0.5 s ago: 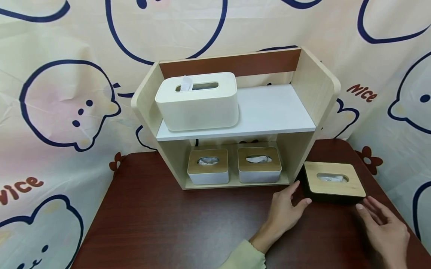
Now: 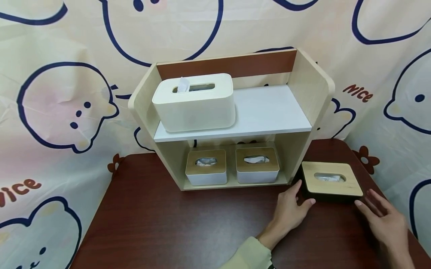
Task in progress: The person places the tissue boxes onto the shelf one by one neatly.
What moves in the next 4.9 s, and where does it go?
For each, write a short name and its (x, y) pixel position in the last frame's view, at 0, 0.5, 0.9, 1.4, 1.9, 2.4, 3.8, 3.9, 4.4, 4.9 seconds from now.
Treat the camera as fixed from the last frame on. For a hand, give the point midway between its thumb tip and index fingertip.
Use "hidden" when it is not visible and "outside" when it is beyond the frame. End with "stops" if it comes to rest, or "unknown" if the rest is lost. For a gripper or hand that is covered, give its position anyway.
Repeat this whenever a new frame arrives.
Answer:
black tissue box with wooden lid: (331, 181) (331, 181) (330, 181) (331, 183) (334, 185) (340, 188) (321, 190) (318, 189) (304, 184) (297, 171)
left hand: (304, 189) (304, 185) (304, 185) (305, 186) (307, 188) (311, 189) (285, 192) (281, 191) (267, 190) (256, 179)
right hand: (362, 193) (357, 187) (355, 188) (357, 191) (363, 195) (373, 201) (359, 205) (354, 204) (341, 199) (337, 185)

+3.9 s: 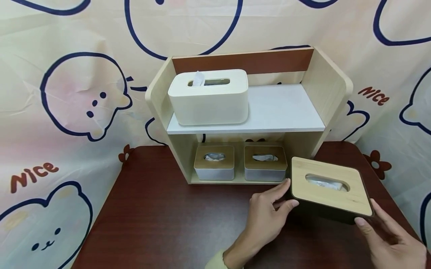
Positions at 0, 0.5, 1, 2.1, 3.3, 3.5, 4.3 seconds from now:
black tissue box with wooden lid: (329, 189) (315, 183) (310, 169) (303, 120) (290, 102) (287, 101) (284, 101)
left hand: (291, 190) (277, 187) (267, 175) (258, 129) (252, 107) stops
right hand: (364, 207) (352, 201) (349, 186) (344, 133) (326, 105) (321, 104) (316, 103)

